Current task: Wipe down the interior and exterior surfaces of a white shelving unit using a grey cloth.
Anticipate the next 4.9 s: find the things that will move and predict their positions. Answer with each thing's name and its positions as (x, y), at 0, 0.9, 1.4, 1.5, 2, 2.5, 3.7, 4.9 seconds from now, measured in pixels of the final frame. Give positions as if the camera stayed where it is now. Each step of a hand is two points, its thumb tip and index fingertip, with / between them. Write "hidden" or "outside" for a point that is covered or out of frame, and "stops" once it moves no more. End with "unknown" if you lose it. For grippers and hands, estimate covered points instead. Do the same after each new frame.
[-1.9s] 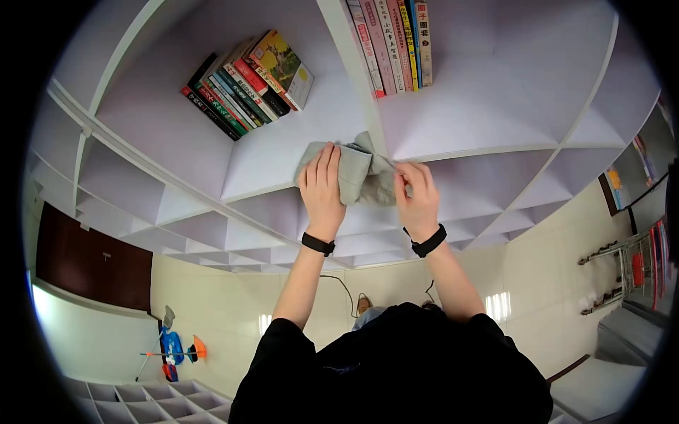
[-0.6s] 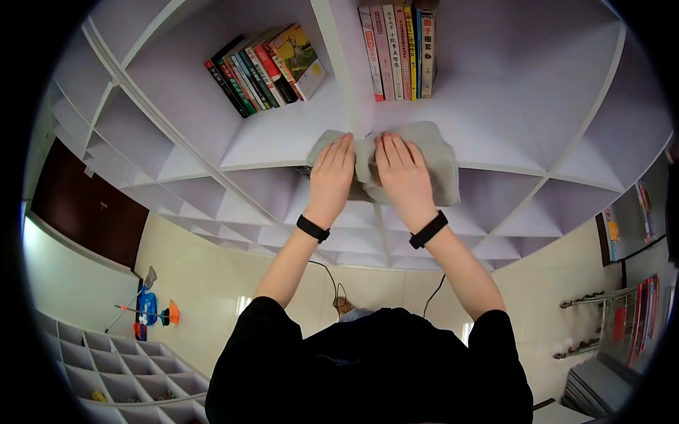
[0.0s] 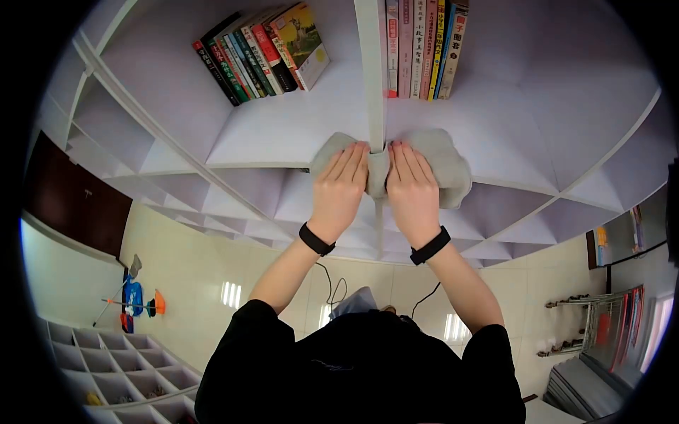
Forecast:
grey cleaning cloth: (384, 170) (383, 166) (422, 172) (447, 179) (489, 185) (486, 193) (474, 175) (479, 161)
left hand: (356, 168)/(360, 153) (358, 182)/(364, 156) (401, 203)/(397, 170) (423, 209)/(423, 178) (473, 224)/(479, 195) (483, 218)/(469, 185) (487, 155)/(456, 129) (480, 146)/(457, 118)
right hand: (397, 171)/(397, 149) (395, 172)/(396, 145) (466, 185)/(462, 153) (482, 190)/(485, 155) (496, 184)/(507, 160) (494, 176)/(504, 155) (487, 151)/(489, 132) (490, 143)/(496, 120)

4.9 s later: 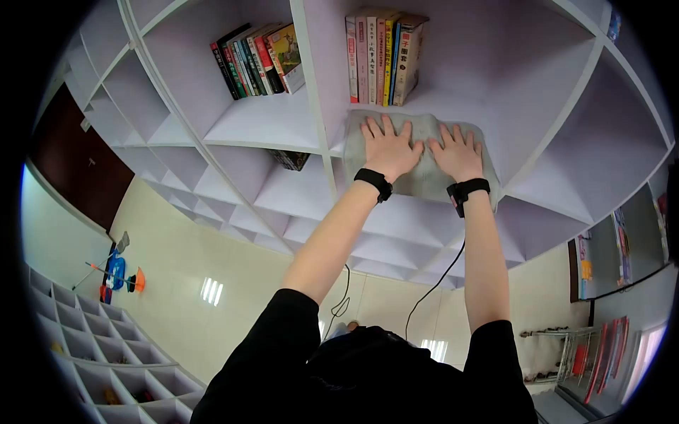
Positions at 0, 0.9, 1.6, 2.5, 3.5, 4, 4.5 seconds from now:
grey cleaning cloth: (422, 157) (399, 168) (456, 167) (413, 165) (414, 153) (433, 135) (432, 119)
left hand: (420, 142)/(405, 119) (393, 157)/(389, 144) (452, 166)/(447, 149) (406, 155)/(392, 140) (405, 166)/(392, 145) (444, 167)/(429, 142) (444, 159)/(435, 133)
right hand: (432, 140)/(445, 124) (400, 153)/(407, 136) (458, 160)/(470, 144) (404, 144)/(405, 123) (420, 140)/(437, 122) unknown

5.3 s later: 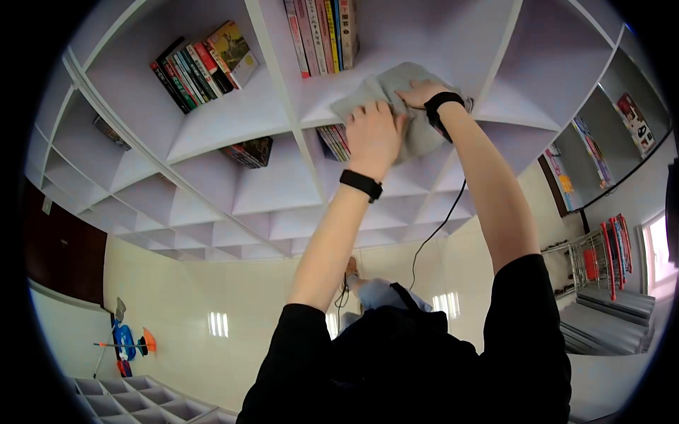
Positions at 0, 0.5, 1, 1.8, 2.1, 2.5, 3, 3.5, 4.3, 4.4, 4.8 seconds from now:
grey cleaning cloth: (403, 110) (410, 120) (516, 131) (520, 119) (510, 117) (510, 105) (511, 93) (512, 97) (526, 117) (528, 120) (535, 119)
left hand: (403, 118)/(382, 112) (383, 116)/(373, 109) (495, 128)/(491, 122) (522, 113)/(516, 101) (514, 103)/(506, 93) (510, 94)/(503, 85) (505, 86)/(499, 83) (507, 93)/(501, 90) (536, 135)/(533, 117) (536, 138)/(536, 120) (536, 155)/(532, 141)
right hand: (397, 93)/(414, 79) (434, 107)/(440, 103) (538, 114)/(541, 115) (521, 106)/(519, 96) (513, 99)/(509, 87) (509, 89)/(505, 78) (504, 82)/(504, 73) (506, 88)/(504, 78) (520, 102)/(524, 99) (523, 104)/(524, 102) (550, 122)/(552, 120)

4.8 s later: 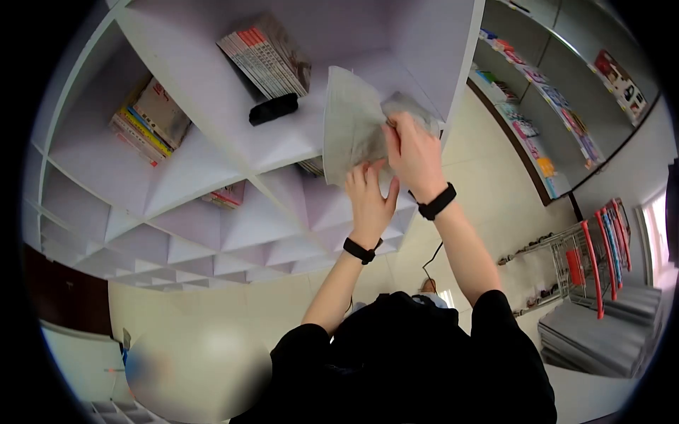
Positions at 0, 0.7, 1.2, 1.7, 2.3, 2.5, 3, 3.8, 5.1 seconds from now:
grey cleaning cloth: (366, 129) (453, 179) (411, 143) (409, 135) (394, 99) (411, 105) (417, 126) (394, 109) (375, 26)
left hand: (393, 181)/(381, 160) (455, 192)/(446, 175) (448, 150)/(439, 134) (421, 146)/(395, 136) (412, 134)/(397, 113) (413, 130)/(405, 99) (425, 125)/(419, 92) (407, 125)/(406, 88) (387, 36)/outside
right hand: (386, 127)/(393, 122) (488, 161)/(490, 156) (439, 137)/(441, 118) (416, 151)/(403, 112) (398, 109)/(389, 70) (400, 82)/(400, 49) (407, 86)/(405, 74) (388, 126)/(372, 74) (367, 48)/outside

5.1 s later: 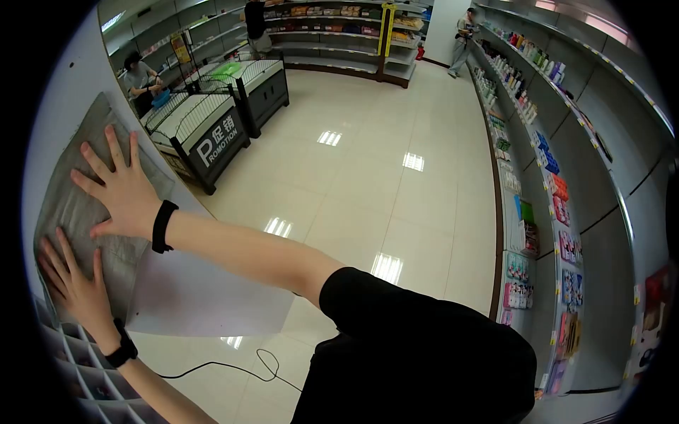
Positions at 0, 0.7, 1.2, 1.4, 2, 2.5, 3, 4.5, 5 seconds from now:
grey cleaning cloth: (98, 217) (185, 274) (195, 278) (179, 273) (130, 235) (144, 246) (195, 282) (185, 275) (145, 250)
left hand: (87, 246)/(57, 229) (189, 293)/(163, 291) (200, 302)/(178, 292) (183, 294)/(159, 284) (137, 265)/(103, 256) (149, 275)/(116, 268) (198, 299)/(175, 296) (191, 302)/(172, 294) (154, 277)/(121, 260)
right hand: (98, 237)/(78, 175) (186, 287)/(174, 249) (204, 287)/(187, 253) (193, 281)/(173, 242) unknown

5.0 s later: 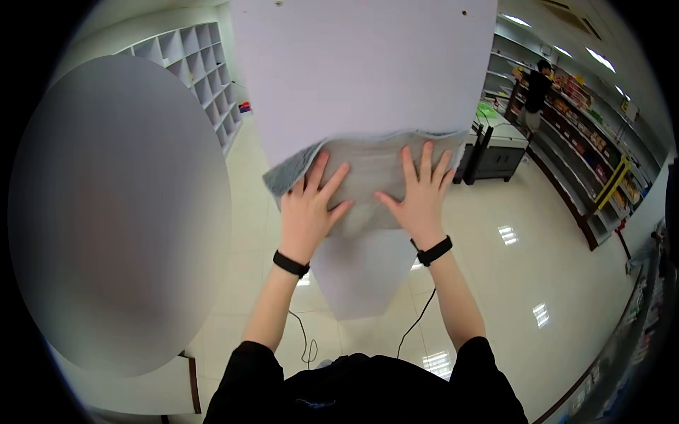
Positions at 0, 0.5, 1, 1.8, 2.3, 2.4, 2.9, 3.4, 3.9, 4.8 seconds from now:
grey cleaning cloth: (366, 182) (365, 95) (357, 111) (343, 212) (344, 252) (344, 252) (349, 260) (349, 271) (356, 205) (343, 237)
left hand: (349, 203)/(343, 166) (344, 113)/(342, 55) (338, 87)/(328, 23) (324, 224)/(309, 200) (329, 257)/(315, 238) (329, 258)/(316, 238) (337, 263)/(326, 256) (333, 283)/(333, 267) (341, 223)/(335, 196) (337, 252)/(327, 232)
right hand: (380, 193)/(404, 147) (384, 102)/(416, 38) (382, 69)/(418, 7) (349, 219)/(368, 197) (350, 254)/(362, 234) (350, 254)/(361, 234) (356, 263)/(367, 249) (357, 280)/(369, 267) (351, 211)/(384, 182) (338, 238)/(370, 211)

